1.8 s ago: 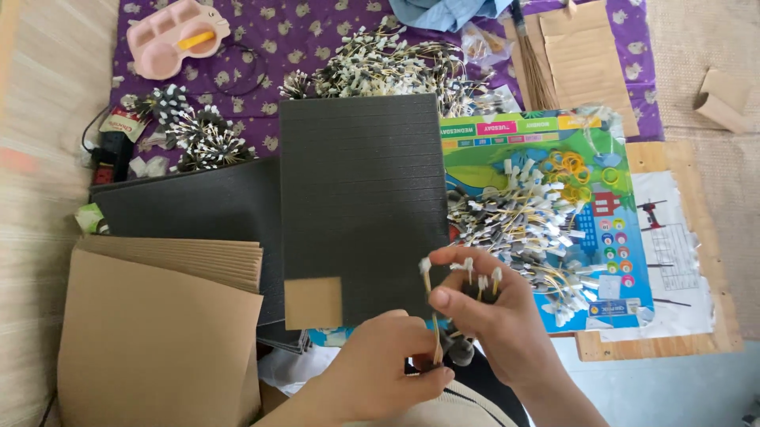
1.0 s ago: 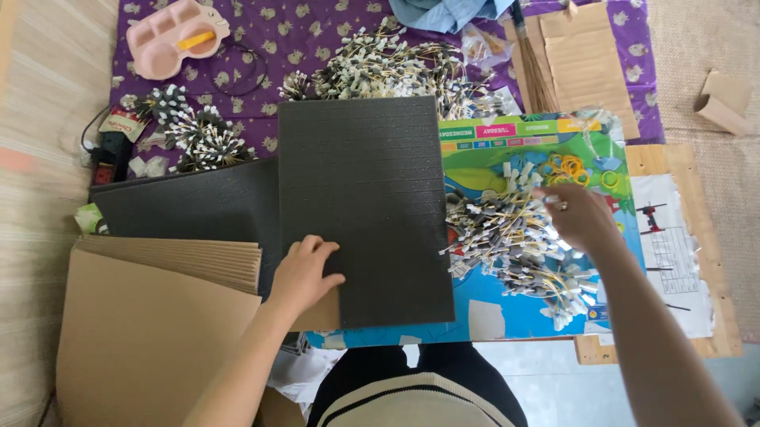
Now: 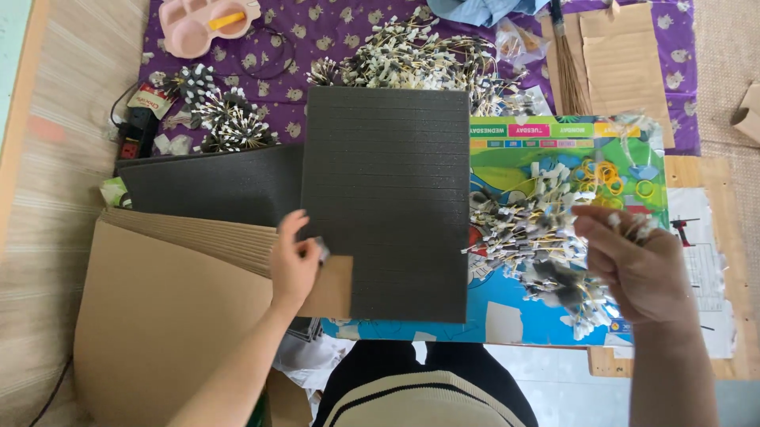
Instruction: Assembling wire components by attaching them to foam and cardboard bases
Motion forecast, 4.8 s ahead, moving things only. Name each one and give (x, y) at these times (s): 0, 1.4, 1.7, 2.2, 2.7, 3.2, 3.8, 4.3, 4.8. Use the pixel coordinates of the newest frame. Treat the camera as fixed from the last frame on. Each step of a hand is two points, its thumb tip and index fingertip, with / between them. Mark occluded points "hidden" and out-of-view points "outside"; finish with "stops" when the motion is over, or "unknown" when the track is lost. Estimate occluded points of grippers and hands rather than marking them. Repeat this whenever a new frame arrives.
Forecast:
bunch of foam-wrapped wires: (594, 263) (435, 296) (458, 291) (466, 290) (466, 296) (469, 302) (465, 323) (496, 337) (497, 333)
yellow wire with white connectors: hidden (399, 281) (417, 280) (429, 258) (417, 239) (417, 232) (402, 258) (379, 316) (402, 338)
gray foam strip: (318, 250) (318, 242) (408, 249) (411, 259) (423, 250) (427, 254) (428, 281) (418, 323) (450, 319)
left hand: (312, 241)/(304, 214) (306, 241)/(306, 236) (405, 251)/(415, 245) (407, 267)/(409, 274) (418, 264)/(419, 277) (424, 265)/(426, 283) (425, 281)/(431, 275) (404, 272)/(414, 269) (445, 349)/(448, 315)
right hand: (583, 227)/(573, 216) (408, 266)/(395, 267) (438, 258)/(425, 257) (458, 246)/(444, 231) (453, 258)/(445, 247) (443, 268)/(447, 264) (453, 293)/(456, 287) (451, 351)/(455, 344) (456, 311)/(464, 313)

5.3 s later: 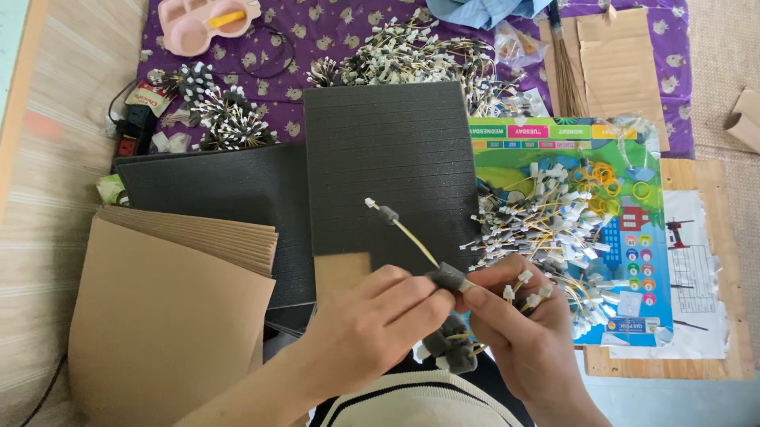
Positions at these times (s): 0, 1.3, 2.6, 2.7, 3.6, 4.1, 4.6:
bunch of foam-wrapped wires: (477, 330) (474, 314) (448, 316) (447, 317) (444, 319) (440, 316) (470, 308)
yellow wire with white connectors: (418, 243) (443, 325) hidden hidden hidden hidden hidden
yellow wire with white connectors: hidden hidden (405, 241) (411, 239) (416, 239) (405, 235) (423, 213)
gray foam strip: hidden hidden hidden hidden hidden (303, 230) (413, 266)
left hand: (433, 305)/(449, 296) (453, 347)/(416, 364) (364, 257)/(362, 240) (360, 255)/(361, 238) (365, 250)/(363, 245) (301, 229)/(289, 223) (403, 274)/(408, 274)
right hand: (472, 292)/(476, 290) (436, 296)/(426, 256) (415, 275)/(411, 268) (419, 271)/(415, 265) (424, 270)/(418, 266) (411, 267)/(404, 265) (445, 268)/(435, 255)

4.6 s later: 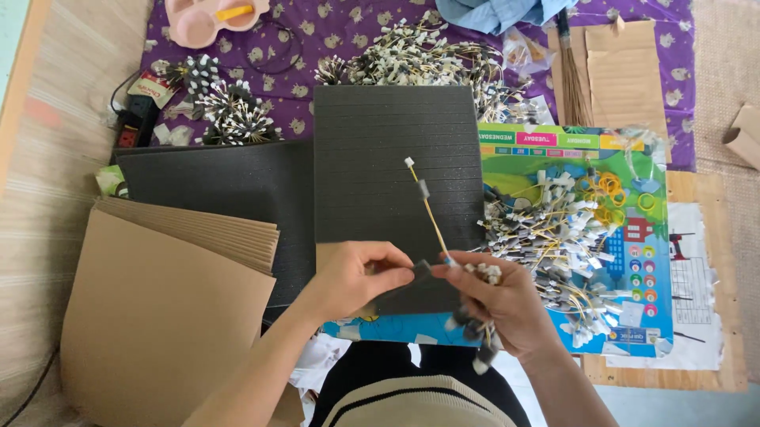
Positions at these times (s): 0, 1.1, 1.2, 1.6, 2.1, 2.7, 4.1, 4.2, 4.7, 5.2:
bunch of foam-wrapped wires: (477, 313) (471, 320) (470, 317) (482, 322) (490, 328) (494, 325) (490, 331) (497, 326) (504, 314) (488, 317)
yellow wire with white connectors: (432, 216) (417, 237) (417, 230) (392, 270) (396, 308) (397, 304) (401, 257) (400, 261) (383, 282) (464, 333)
gray foam strip: (422, 269) (436, 275) (433, 274) (419, 269) (419, 283) (423, 285) (453, 275) (448, 274) (444, 283) hidden
left hand: (411, 276)/(416, 277) (449, 263)/(439, 276) (447, 258)/(438, 279) (413, 252)/(431, 257) (425, 228)/(435, 226) (421, 239)/(424, 204) (445, 288)/(447, 281) (447, 302)/(457, 278) (451, 308)/(455, 264) (466, 349)/(429, 364)
right hand: (453, 272)/(443, 259) (450, 282)/(433, 271) (445, 280)/(440, 267) (457, 286)/(448, 289) (447, 310)/(439, 313) (452, 310)/(444, 308) (486, 286)/(475, 288) (476, 290)/(471, 291) (469, 281)/(462, 293) (452, 278)/(453, 272)

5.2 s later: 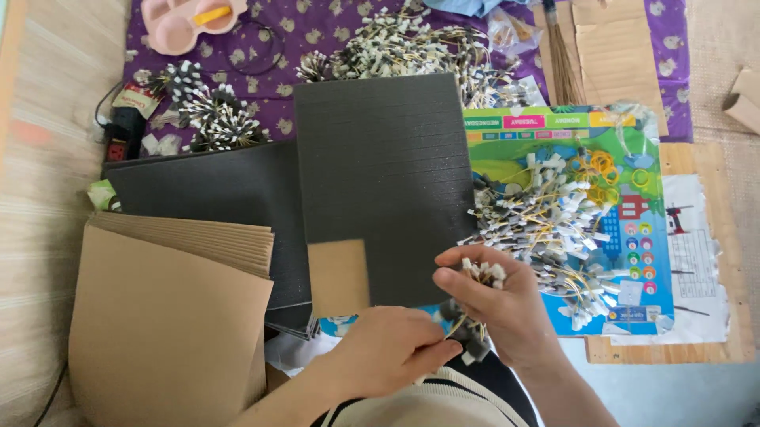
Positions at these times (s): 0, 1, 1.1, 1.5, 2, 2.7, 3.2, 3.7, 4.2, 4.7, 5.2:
bunch of foam-wrapped wires: (475, 311) (518, 295) (503, 296) (478, 289) (476, 294) (458, 300) (457, 301) (459, 317) (459, 313) (461, 299) (471, 299)
yellow wire with white connectors: hidden (444, 248) (434, 251) (416, 255) (431, 268) (418, 225) (412, 225) (418, 215) (417, 247) (407, 231) (407, 236)
gray foam strip: hidden hidden hidden hidden hidden hidden (228, 212) (413, 277) (424, 260) (429, 248) (432, 260)
left hand: (455, 344)/(420, 362) (432, 256)/(440, 250) (416, 254)/(424, 248) (413, 264)/(419, 251) (427, 277)/(427, 267) (359, 241)/(360, 223) (196, 211)/(159, 188) (437, 284)/(429, 248) (431, 266)/(433, 289) (436, 252)/(437, 281) (434, 246)/(434, 283)
right hand: (437, 274)/(438, 267) (484, 261)/(480, 242) (472, 269)/(463, 261) (450, 264)/(444, 242) (439, 280)/(431, 267) (446, 243)/(435, 238) (443, 241)/(431, 236) (467, 250)/(441, 235) (446, 262)/(422, 243) (455, 251)/(447, 239) (447, 260)/(441, 255)

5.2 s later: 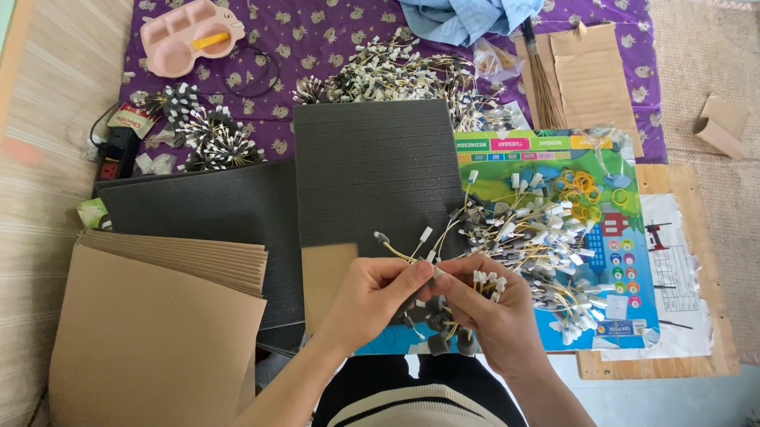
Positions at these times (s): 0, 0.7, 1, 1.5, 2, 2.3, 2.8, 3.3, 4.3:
bunch of foam-wrapped wires: (465, 316) (475, 335) (489, 342) (474, 346) (473, 338) (487, 328) (485, 336) (462, 353) (470, 342)
yellow wire with white connectors: (403, 255) (383, 292) (382, 305) (396, 329) (404, 271) (387, 259) (376, 294) (364, 328) (355, 304)
gray foam strip: (427, 278) (415, 322) (425, 327) (418, 304) (441, 290) (437, 277) (435, 301) (430, 306) (431, 306)
left hand: (430, 264)/(430, 301) (402, 282)/(417, 282) (408, 313)/(410, 334) (415, 283)/(410, 279) (413, 301)/(421, 309) (438, 321)/(437, 254) (431, 317)/(432, 259) (426, 321)/(432, 284) (425, 292)/(436, 287)
right hand: (441, 278)/(436, 273) (447, 322)/(446, 302) (448, 336)/(450, 319) (431, 328)/(438, 328) (464, 294)/(463, 289) (452, 309)/(456, 296) (455, 298)/(454, 303) (446, 299)/(446, 321) (448, 300)/(446, 313)

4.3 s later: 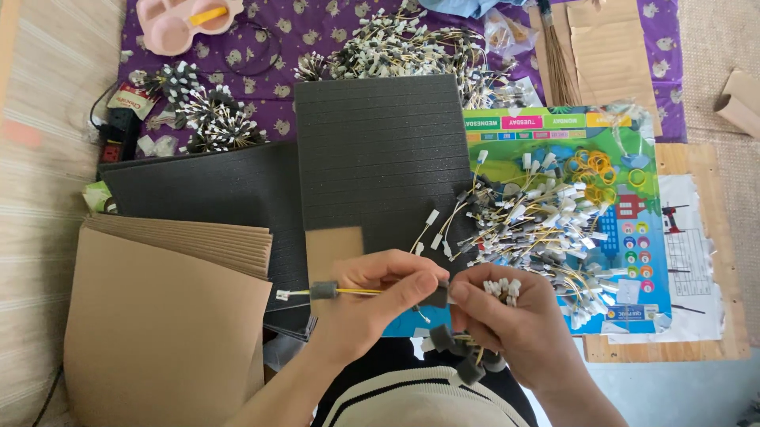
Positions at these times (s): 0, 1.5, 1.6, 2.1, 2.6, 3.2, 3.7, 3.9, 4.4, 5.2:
bunch of foam-wrapped wires: (477, 330) (490, 303) (493, 293) (462, 284) (412, 290) (413, 308) (450, 303) (438, 307) (448, 312) (464, 328)
yellow wire with white connectors: (422, 232) (422, 232) (416, 246) (399, 286) (355, 257) (274, 288) (327, 230) (312, 255) (327, 237) (319, 285)
gray foam strip: hidden hidden hidden hidden hidden hidden (303, 259) (389, 274) (414, 259) (405, 283)
left hand: (431, 280)/(443, 274) (437, 260)/(434, 268) (412, 266)/(404, 256) (371, 252)/(372, 255) (351, 220)/(355, 215) (362, 266)/(370, 240) (308, 240)/(321, 248) (395, 288)/(392, 298) (416, 266)/(419, 282) (386, 279)/(385, 274)
right hand: (455, 287)/(453, 300) (491, 254)/(476, 240) (484, 251)/(476, 237) (431, 266)/(429, 263) (386, 269)/(384, 257) (389, 299)/(364, 258) (435, 266)/(422, 247) (427, 257)/(413, 256) (433, 264)/(429, 263) (439, 282)/(432, 287)

